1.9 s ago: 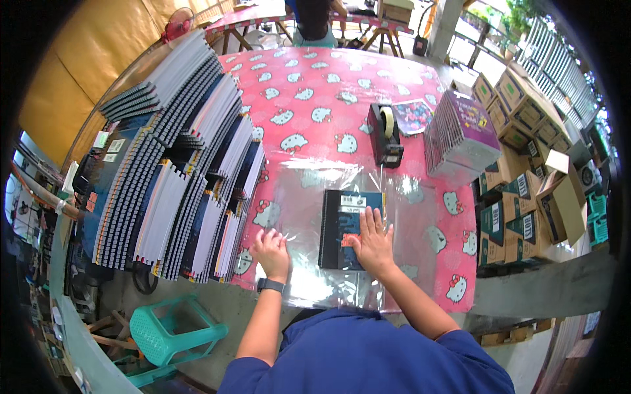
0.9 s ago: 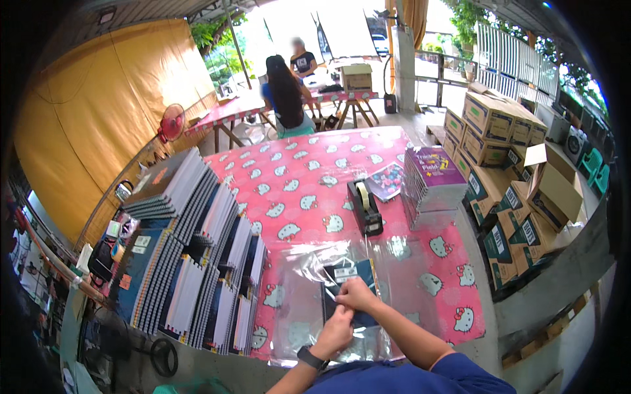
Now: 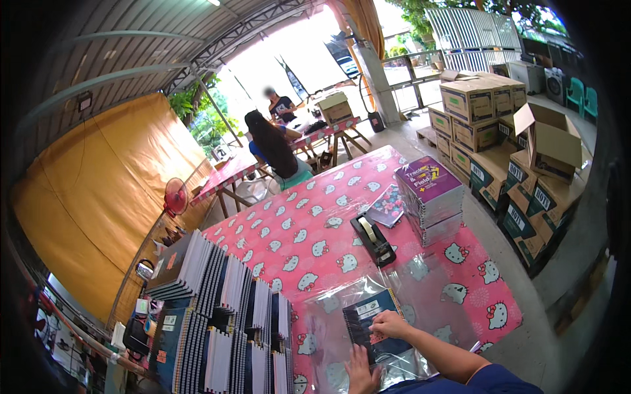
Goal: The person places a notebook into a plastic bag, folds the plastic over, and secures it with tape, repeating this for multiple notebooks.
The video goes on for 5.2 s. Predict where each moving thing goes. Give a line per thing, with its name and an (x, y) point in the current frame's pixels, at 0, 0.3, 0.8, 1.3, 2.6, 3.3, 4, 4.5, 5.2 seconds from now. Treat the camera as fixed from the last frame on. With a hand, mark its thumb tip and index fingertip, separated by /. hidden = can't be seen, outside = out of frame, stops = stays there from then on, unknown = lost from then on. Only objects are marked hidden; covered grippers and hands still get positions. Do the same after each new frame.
clear plastic sheet: (375, 325) (376, 330) (382, 334) (383, 335) (385, 333) (387, 332) (383, 331) stops
left hand: (368, 361)/(357, 347) (352, 341)/(349, 328) (361, 341)/(349, 320) (383, 336)/(377, 314) (390, 338)/(379, 312) (368, 301)/(348, 292) (355, 309)/(355, 308) (359, 305)/(356, 307) (352, 308)/(352, 308)
right hand: (369, 329)/(374, 330) (373, 331)/(375, 333) (394, 343)/(383, 303) (381, 344)/(373, 302) (378, 308)/(388, 305) (410, 337)/(423, 330) (384, 292)/(385, 295) (384, 294)/(387, 293) (359, 297)/(360, 292)

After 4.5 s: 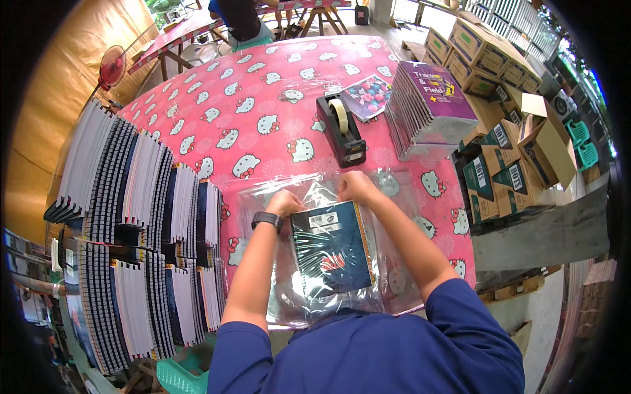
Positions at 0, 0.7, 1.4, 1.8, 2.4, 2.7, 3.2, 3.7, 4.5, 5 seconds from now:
stack of spiral notebooks: (331, 249) (331, 249) (331, 249) (331, 249) (331, 249) (330, 251) (314, 273) (328, 268) (331, 276) (329, 281)
clear plastic sheet: (331, 246) (328, 250) (334, 260) (329, 258) (337, 260) (334, 254) (319, 250) (328, 256) (327, 259) (326, 263)
piece of clear tape: hidden hidden hidden (346, 136) (321, 213) hidden hidden hidden hidden hidden
left hand: (308, 208)/(302, 209) (300, 211)/(299, 211) (327, 238)/(320, 216) (320, 236)/(317, 222) (318, 231)/(310, 207) (304, 244)/(285, 229) (333, 261)/(276, 227) (320, 294)/(294, 248) (297, 239)/(275, 227) (294, 232)/(296, 232)
right hand: (339, 202)/(342, 200) (310, 198)/(312, 193) (346, 184)/(348, 182) (347, 140)/(354, 143) (318, 214)/(339, 207) (360, 263)/(369, 255) (352, 267)/(316, 239) (372, 290)/(368, 232) (343, 228)/(347, 222) (329, 219)/(331, 222)

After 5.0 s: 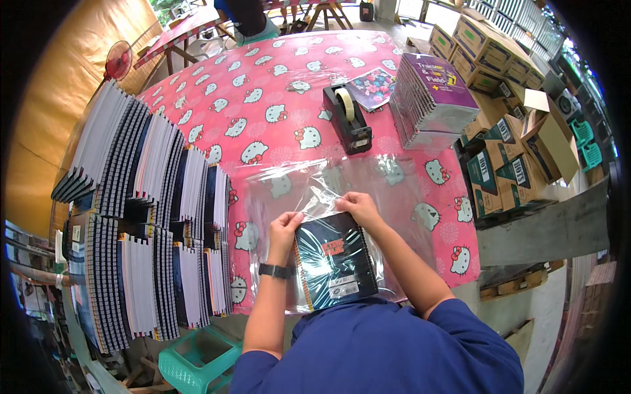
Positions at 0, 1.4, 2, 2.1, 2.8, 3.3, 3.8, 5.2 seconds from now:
stack of spiral notebooks: (334, 259) (334, 259) (334, 259) (334, 259) (334, 259) (334, 259) (334, 259) (447, 76)
clear plastic sheet: (332, 248) (335, 253) (337, 261) (338, 262) (336, 263) (336, 262) (340, 263) (447, 76)
piece of clear tape: hidden hidden hidden hidden (357, 127) (361, 170) (342, 242) hidden
left hand: (302, 216)/(303, 215) (316, 225)/(317, 222) (315, 231)/(301, 220) (318, 231)/(304, 209) (325, 246)/(325, 235) (324, 245)/(325, 234) (332, 245)/(324, 222) (429, 74)/(428, 76)
right hand: (337, 203)/(338, 206) (321, 198)/(327, 192) (330, 237)/(328, 231) (334, 248)/(330, 233) (356, 132)/(361, 132) (365, 172)/(371, 178) (349, 247)/(372, 233) (475, 84)/(462, 83)

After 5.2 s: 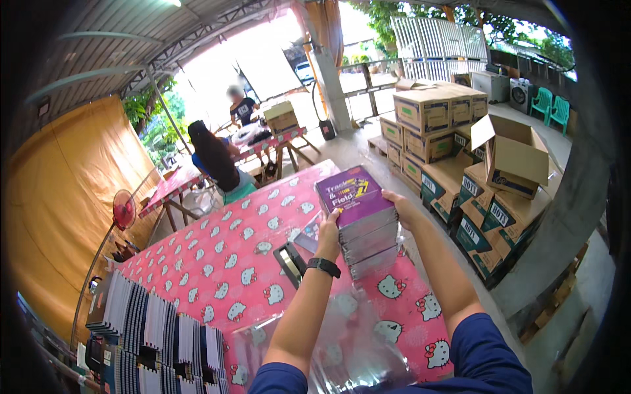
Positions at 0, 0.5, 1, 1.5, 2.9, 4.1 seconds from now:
stack of spiral notebooks: (108, 303) (108, 303) (108, 303) (111, 302) (306, 376) (309, 361)
left hand: (337, 209)/(341, 208) outside/(220, 374) (76, 335)/(86, 340) (92, 301)/(86, 300) outside/(290, 383) (281, 357)/(294, 360)
right hand: (383, 190)/(373, 196) (312, 264)/(308, 255) (135, 326)/(137, 323) (112, 292)/(125, 292) outside/(322, 364) (366, 313)/(368, 312)

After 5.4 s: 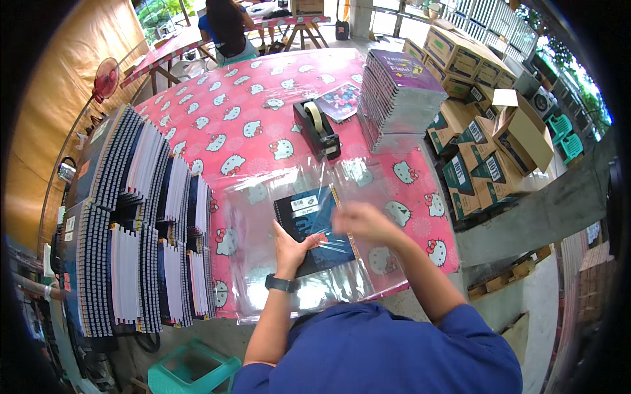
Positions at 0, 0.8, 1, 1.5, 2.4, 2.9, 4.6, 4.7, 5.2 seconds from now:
clear plastic sheet: (306, 241) (297, 240) (302, 238) (304, 238) (301, 242) (321, 232) stops
left hand: (317, 236)/(274, 223) (295, 235)/(271, 219) (301, 234)/(279, 218) (310, 229)/(284, 221) (262, 269)/(264, 267) (309, 230)/(301, 233) (321, 245)/(316, 216) (323, 246)/(320, 216) (329, 244)/(325, 214)
right hand: (336, 230)/(335, 219) (332, 244)/(340, 225) (331, 241)/(341, 222) (319, 239)/(324, 210) (317, 238)/(308, 225) (315, 220)/(319, 222) (325, 255)/(314, 203) (325, 255)/(314, 202) (337, 289)/(333, 283)

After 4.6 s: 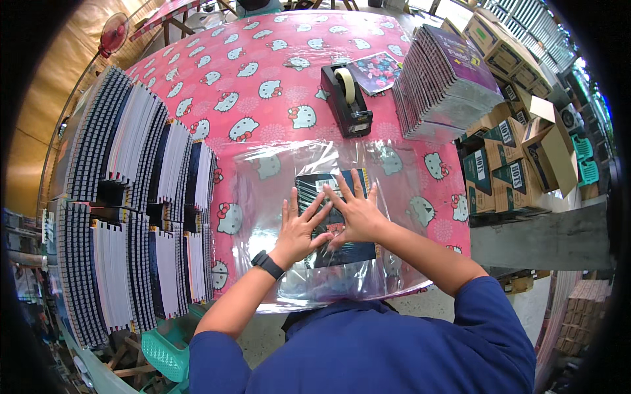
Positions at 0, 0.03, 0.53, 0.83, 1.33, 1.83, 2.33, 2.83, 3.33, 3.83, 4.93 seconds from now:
piece of clear tape: hidden hidden hidden hidden (360, 102) (374, 138) (343, 211) hidden hidden hidden hidden
left hand: (331, 236)/(329, 203) (333, 236)/(334, 204) (339, 235)/(339, 201) (341, 235)/(342, 200) (340, 234)/(339, 200) (340, 235)/(339, 198) (344, 230)/(341, 193) (331, 310)/(301, 278) (312, 292)/(304, 298) (317, 294)/(311, 298) (310, 180)/(304, 165)
right hand: (333, 247)/(328, 186) (333, 246)/(328, 185) (344, 287)/(340, 280) (359, 303)/(356, 301) (351, 102)/(360, 95) (374, 135)/(380, 130) (349, 213)/(372, 206) (370, 296)/(385, 270) (378, 287)/(385, 288) (374, 286)/(383, 280) (351, 167)/(350, 162)

